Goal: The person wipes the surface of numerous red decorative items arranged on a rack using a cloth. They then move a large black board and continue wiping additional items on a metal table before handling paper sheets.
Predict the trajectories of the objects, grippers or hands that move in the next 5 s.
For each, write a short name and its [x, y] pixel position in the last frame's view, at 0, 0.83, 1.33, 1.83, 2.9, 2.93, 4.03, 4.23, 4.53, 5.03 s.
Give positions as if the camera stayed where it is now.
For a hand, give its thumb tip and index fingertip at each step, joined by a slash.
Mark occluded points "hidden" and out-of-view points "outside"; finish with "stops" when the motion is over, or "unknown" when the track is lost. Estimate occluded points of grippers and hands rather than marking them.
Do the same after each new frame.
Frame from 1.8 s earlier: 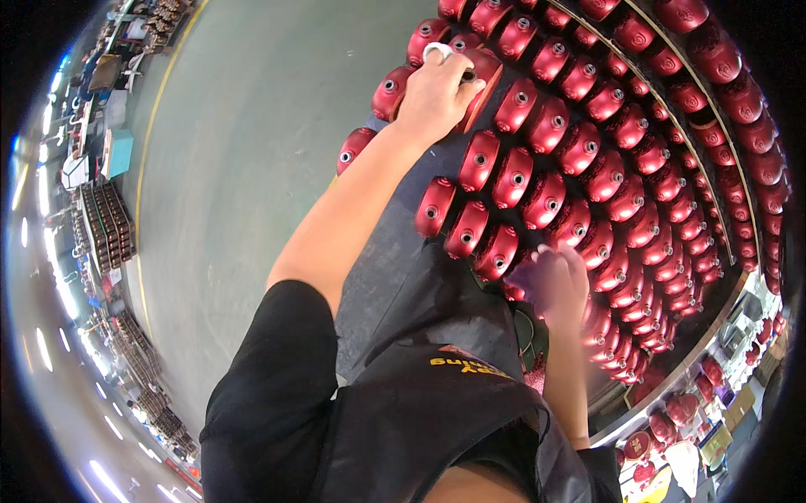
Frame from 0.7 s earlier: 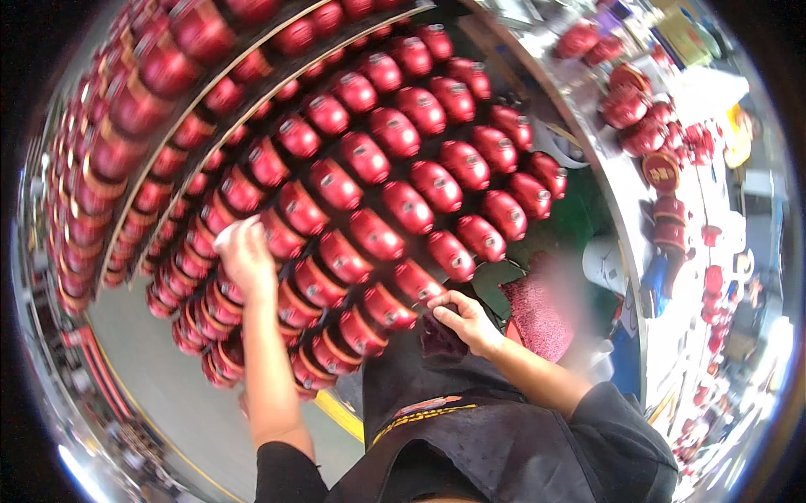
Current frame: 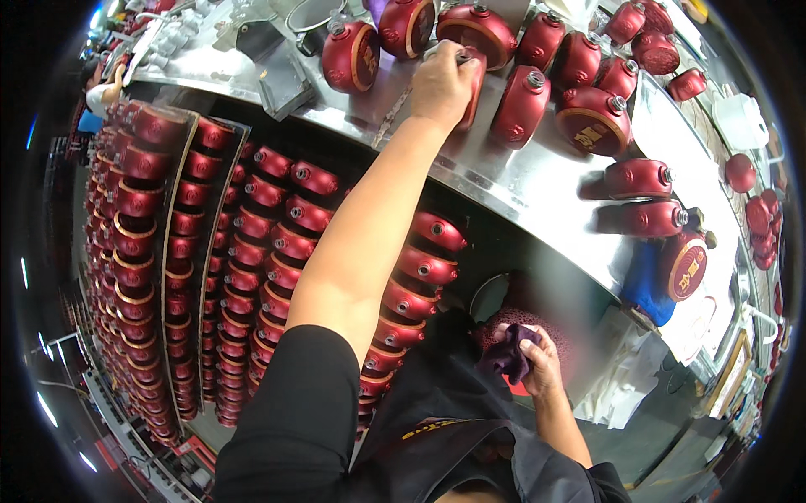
purple cloth: [509, 352] [345, 365] [302, 451] [318, 462] [344, 448] [344, 447] [350, 440] [352, 439] [354, 439] [361, 438]
round red bottle: [466, 88] [289, 372] [267, 453] [295, 473] [289, 445] [289, 444] [281, 435] [280, 438] [291, 443] [291, 443]
left hand: [476, 62]/[461, 55] [244, 412]/[235, 393] [246, 480]/[240, 471] [284, 501]/[274, 500] [288, 449]/[288, 451] [289, 448]/[288, 449] [283, 440]/[279, 440] [282, 443]/[276, 443] [304, 448]/[300, 448] [294, 429]/[291, 427]
right hand: [524, 343]/[520, 329] [328, 356]/[334, 332] [287, 445]/[278, 423] [298, 453]/[296, 448] [324, 438]/[326, 433] [325, 437]/[327, 431] [331, 431]/[334, 425] [333, 430]/[337, 424] [336, 430]/[338, 424] [341, 427]/[344, 422]

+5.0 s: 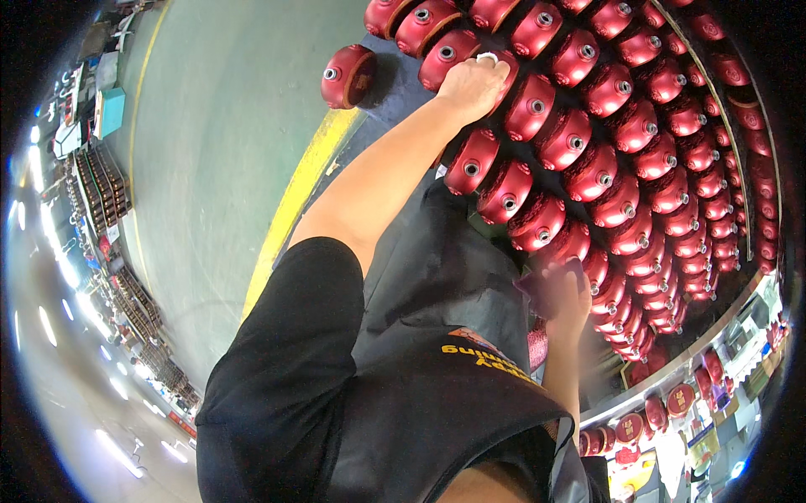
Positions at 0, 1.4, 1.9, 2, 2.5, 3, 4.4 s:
purple cloth: [544, 289] [555, 319] [570, 349] [572, 355] [582, 377] [587, 383] [585, 419]
left hand: [496, 83]/[497, 74] [566, 161]/[584, 128] [607, 236]/[633, 214] [617, 250]/[645, 232] [635, 292]/[662, 275] [650, 274]/[654, 265] [667, 424]/[671, 420]
right hand: [573, 274]/[568, 264] [581, 309]/[579, 298] [592, 346]/[591, 336] [594, 352]/[593, 342] [598, 378]/[597, 369] [597, 388]/[597, 380] [586, 423]/[588, 419]

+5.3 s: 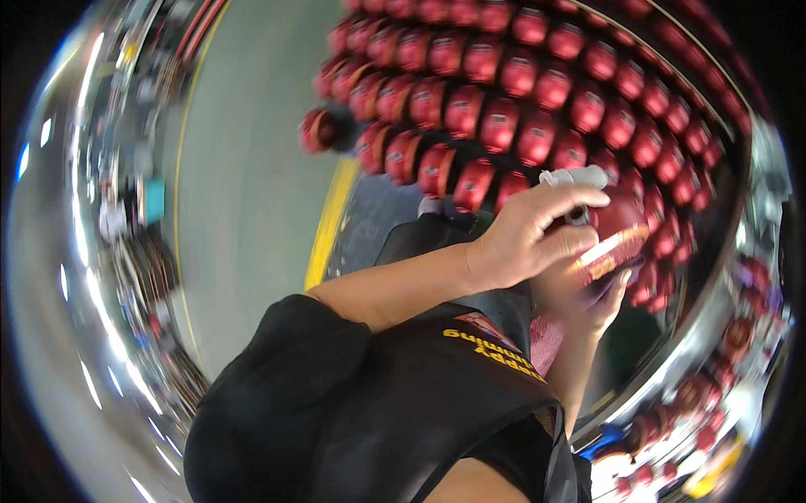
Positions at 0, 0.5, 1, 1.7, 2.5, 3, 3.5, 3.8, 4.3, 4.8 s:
purple cloth: [607, 284] [385, 201] [369, 157] [360, 130] [351, 103] [456, 170] hidden hidden hidden hidden
round red bottle: [607, 229] [338, 177] [341, 136] [342, 144] [344, 130] [335, 137] stops
left hand: [586, 239]/[596, 205] [297, 187]/[287, 177] [338, 144]/[335, 138] [343, 142]/[342, 132] [338, 138]/[336, 131] [363, 107]/[359, 96] [388, 53]/[384, 39] [397, 40]/[390, 35] [389, 43]/[382, 38] [377, 93]/[366, 87]
right hand: [628, 274]/[612, 244] [386, 180]/[385, 169] [367, 138]/[370, 138] [314, 127]/[311, 122] [339, 101]/[339, 89] [445, 166]/[450, 155] [498, 222]/[503, 212] [506, 240]/[513, 231] [512, 232]/[519, 223] [509, 226]/[516, 217]

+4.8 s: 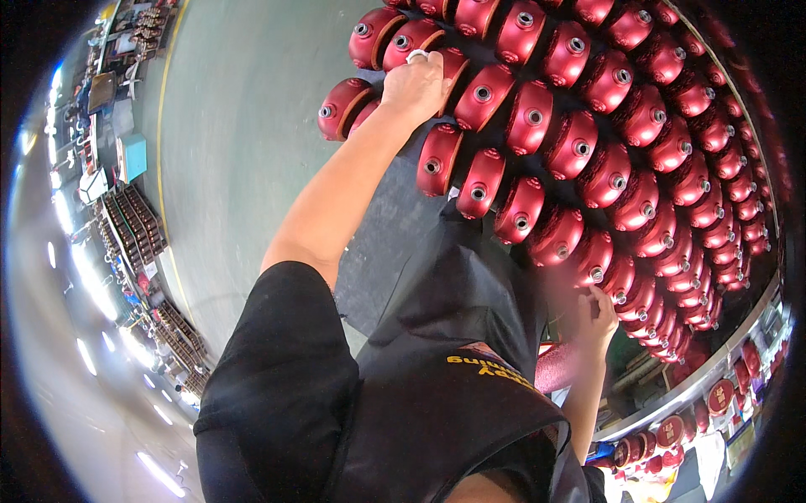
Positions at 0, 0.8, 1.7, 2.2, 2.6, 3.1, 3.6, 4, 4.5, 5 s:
purple cloth: hidden [587, 301] [561, 281] hidden hidden hidden hidden hidden [614, 311] [613, 315]
left hand: [449, 78]/[431, 64] [508, 131]/[504, 111] [497, 196]/[487, 189] [449, 169]/[439, 151] [454, 171]/[445, 163] [468, 130]/[463, 110] [531, 22]/[522, 10] [534, 18]/[523, 7] [506, 70]/[496, 52] [488, 92]/[480, 80]
right hand: [585, 297]/[593, 287] [578, 290]/[587, 278] [549, 267]/[557, 250] [522, 224]/[530, 220] [527, 228]/[536, 218] [554, 260]/[567, 244] [595, 308]/[610, 296] [604, 301]/[618, 289] stops

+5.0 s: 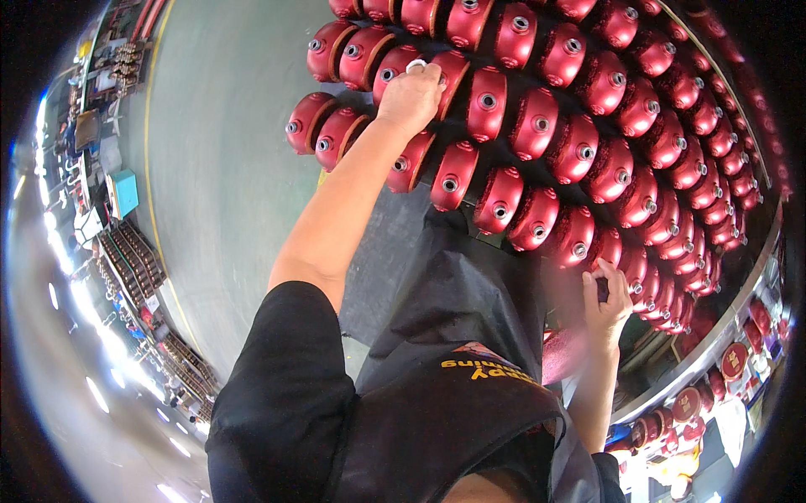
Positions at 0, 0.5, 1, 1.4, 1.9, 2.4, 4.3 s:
purple cloth: [601, 289] [628, 341] [632, 359] [633, 352] [636, 358] [651, 429] [678, 346]
left hand: [442, 86]/[433, 75] [425, 89]/[419, 66] [396, 69]/[378, 56] [392, 68]/[380, 62] [381, 57]/[369, 43] [689, 265]/[688, 260] [653, 384]/[668, 365]
right hand: [591, 275]/[603, 260] [631, 340]/[637, 333] [631, 351]/[634, 346] [633, 342]/[637, 338] [641, 366]/[646, 359] [668, 430]/[667, 425] [691, 346]/[705, 321]

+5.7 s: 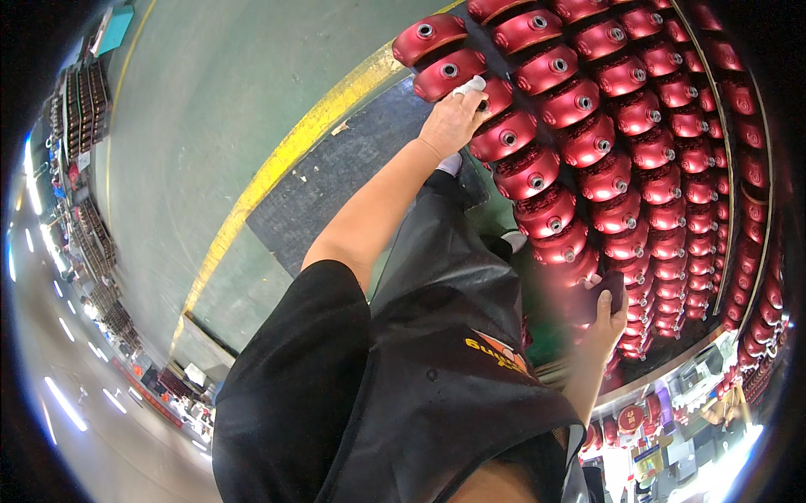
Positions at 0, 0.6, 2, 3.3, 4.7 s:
purple cloth: [597, 297] [593, 281] [578, 309] hidden hidden
large black board: [334, 182] [334, 182] [334, 182] [334, 182] [368, 197]
left hand: [488, 114]/[484, 98] [459, 83]/[457, 68] [482, 106]/[480, 96] [429, 289]/[426, 277] [370, 253]/[380, 253]
right hand: [605, 291]/[610, 277] [595, 275]/[603, 259] [587, 301]/[598, 287] [540, 345]/[542, 337] [502, 197]/[506, 203]

